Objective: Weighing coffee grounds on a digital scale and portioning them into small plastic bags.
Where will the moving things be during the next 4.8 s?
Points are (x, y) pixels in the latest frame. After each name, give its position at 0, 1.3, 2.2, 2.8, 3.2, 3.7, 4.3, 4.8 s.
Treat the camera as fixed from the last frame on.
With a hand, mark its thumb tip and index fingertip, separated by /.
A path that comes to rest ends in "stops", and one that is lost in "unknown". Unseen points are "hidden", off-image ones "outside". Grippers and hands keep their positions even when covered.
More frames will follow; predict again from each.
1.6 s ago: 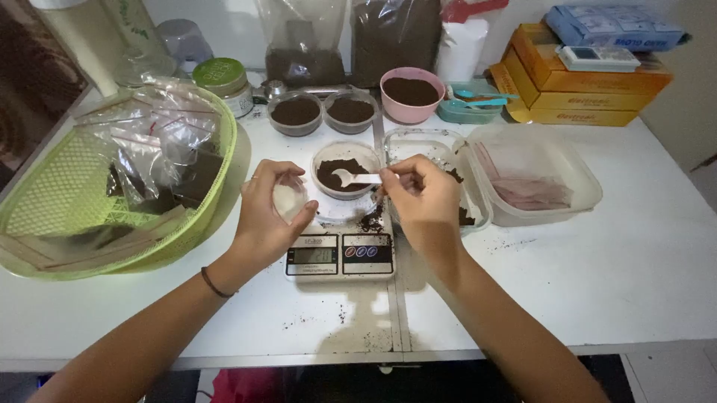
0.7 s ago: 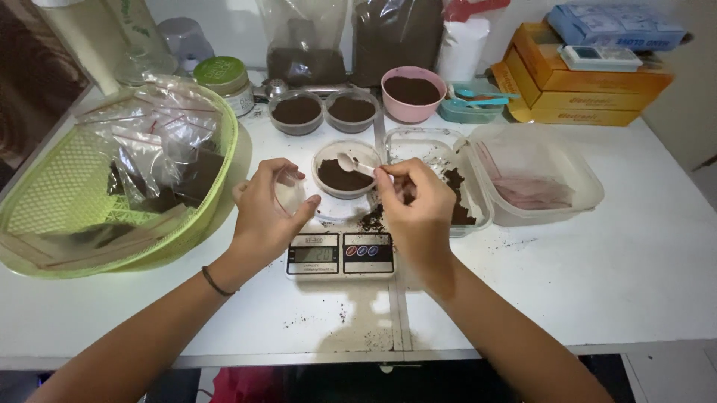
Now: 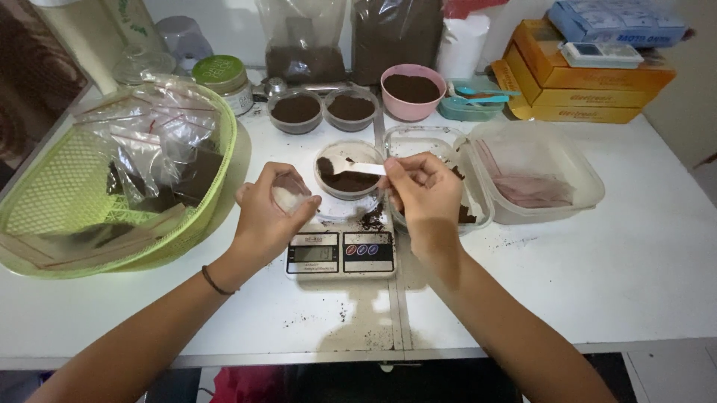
white plastic measuring spoon: (360, 168) (374, 166) (371, 167) (363, 167) (345, 174) (364, 180) (330, 190) (375, 166)
right hand: (387, 165)/(388, 166) (399, 157)/(399, 162) (389, 160)/(391, 163) (389, 164)/(388, 168) (368, 186)/(366, 185) (380, 173)/(380, 176) (348, 188)/(350, 190) (391, 165)/(393, 165)

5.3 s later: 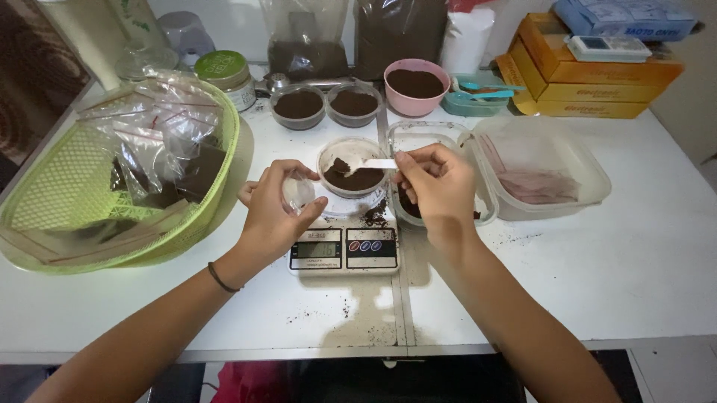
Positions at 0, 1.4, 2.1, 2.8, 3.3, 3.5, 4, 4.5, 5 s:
white plastic measuring spoon: (374, 163) (376, 162) (371, 165) (367, 163) (382, 150) (385, 166) (379, 170) (332, 189) (384, 173)
right hand: (398, 157)/(398, 161) (400, 154)/(402, 158) (387, 165)/(390, 162) (393, 158)/(393, 164) (398, 157)/(403, 159) (397, 161)/(399, 162) (400, 158)/(401, 161) (354, 185)/(358, 188) (402, 162)/(407, 161)

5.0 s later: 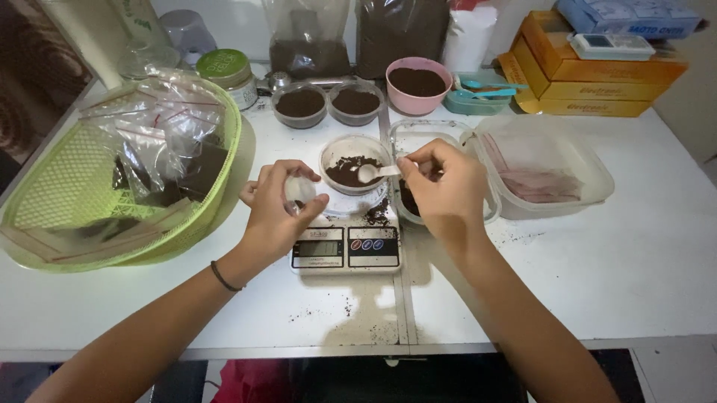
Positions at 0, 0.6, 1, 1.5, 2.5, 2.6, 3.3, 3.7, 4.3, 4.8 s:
white plastic measuring spoon: (385, 171) (381, 164) (377, 158) (344, 175) (378, 163) (371, 164) (364, 158) (386, 173) (384, 160) (342, 178)
small clear plastic bag: (298, 194) (270, 184) (289, 189) (298, 194) stops
left hand: (327, 202)/(307, 178) (303, 182)/(284, 153) (321, 196)/(296, 168) (331, 203)/(306, 176) (331, 204)/(306, 177) (330, 204)/(305, 177) (329, 205)/(305, 178) (332, 207)/(312, 178) (334, 207)/(311, 178) (335, 205)/(307, 175)
right hand: (404, 160)/(409, 160) (406, 158)/(404, 160) (405, 149)/(405, 156) (369, 178)/(373, 177) (406, 156)/(405, 159) (400, 154)/(401, 161) (389, 158)/(393, 153) (405, 159)/(404, 154) (409, 149)/(411, 152) (365, 173)/(367, 171)

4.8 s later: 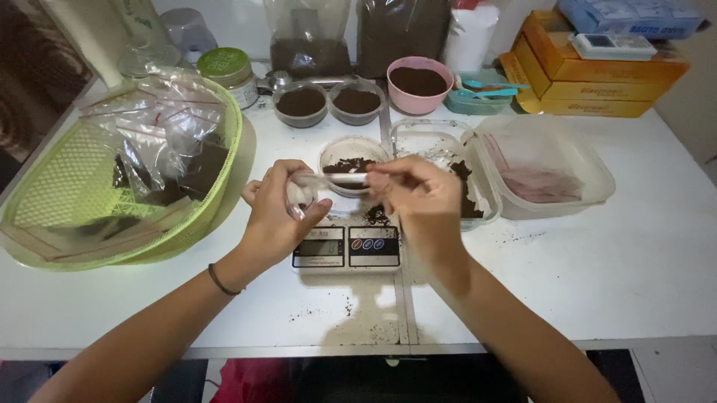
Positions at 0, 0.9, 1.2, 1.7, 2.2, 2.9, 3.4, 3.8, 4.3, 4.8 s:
white plastic measuring spoon: (343, 178) (381, 167) (385, 168) (381, 174) (385, 160) (364, 158) (376, 169) (371, 177) (390, 168) (385, 164)
right hand: (366, 173)/(368, 171) (403, 151)/(403, 154) (402, 149)/(404, 151) (404, 157)/(401, 160) (410, 148)/(409, 153) (388, 160)/(391, 155) (397, 156)/(393, 155) (388, 160)/(386, 163) (410, 147)/(410, 151) (411, 150)/(407, 152)

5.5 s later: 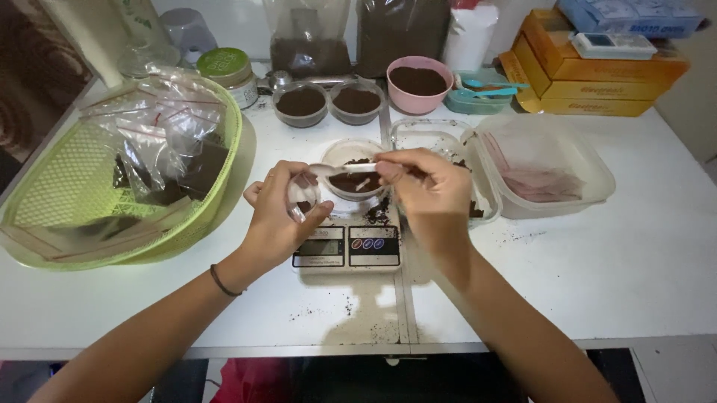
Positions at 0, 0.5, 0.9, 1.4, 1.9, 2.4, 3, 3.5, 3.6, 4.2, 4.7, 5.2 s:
white plastic measuring spoon: (353, 168) (385, 179) (384, 168) (343, 186) (350, 173) (362, 181) (377, 161) (381, 180) (379, 181) (365, 175) (349, 171) (342, 196)
small clear plastic bag: (303, 197) (305, 199) (306, 199) (308, 199) (305, 198) (296, 194) (295, 194) (294, 192) (295, 193) (302, 199) (300, 197) (285, 189)
round clear plastic cup of coffee grounds: (356, 170) (356, 170) (356, 170) (356, 170) (356, 170) (353, 171) (352, 177) (344, 172) (344, 172) (349, 168) (348, 170) (341, 172)
left hand: (335, 207)/(309, 179) (337, 210)/(315, 181) (336, 210)/(316, 182) (339, 210)/(316, 181) (337, 208)/(313, 180) (326, 192)/(309, 175) (324, 193)/(309, 173) (323, 190)/(304, 172) (326, 191)/(305, 173) (335, 202)/(317, 177) (335, 196)/(314, 177) (311, 179)/(297, 169)
right hand: (375, 163)/(374, 160) (406, 160)/(406, 160) (408, 152)/(406, 156) (365, 175)/(364, 179) (372, 184)/(367, 180) (386, 168)/(382, 169) (390, 155)/(395, 159) (402, 167)/(400, 171) (400, 166)/(398, 171) (392, 163)/(388, 166) (374, 180)/(378, 178) (350, 202)/(353, 207)

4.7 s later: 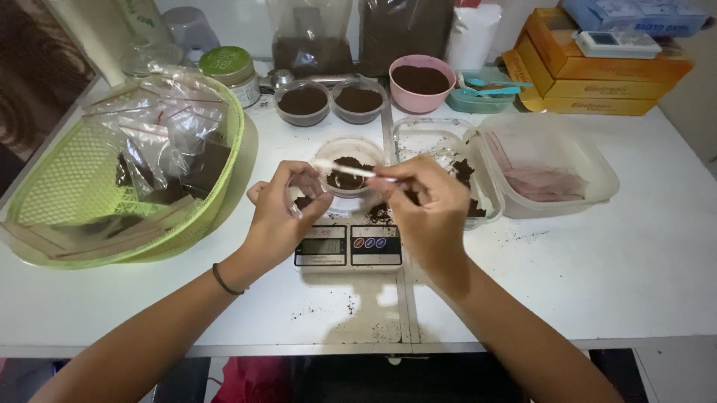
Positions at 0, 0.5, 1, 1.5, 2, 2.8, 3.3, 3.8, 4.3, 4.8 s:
white plastic measuring spoon: (351, 170) (344, 196) (355, 178) (372, 181) (357, 167) (356, 181) (368, 183) (363, 166) (351, 171) (361, 187)
small clear plastic bag: (301, 196) (287, 188) (295, 192) stops
left hand: (336, 196)/(316, 176) (313, 179)/(298, 169) (322, 190)/(306, 172) stops
right hand: (376, 179)/(380, 178) (351, 202)/(354, 207) (373, 177)/(376, 180) (387, 169)/(391, 170) (387, 160)/(388, 164) (374, 173)/(376, 178) (389, 172)/(390, 174) (392, 159)/(390, 163) (377, 180)/(375, 182) (381, 179)/(373, 187)

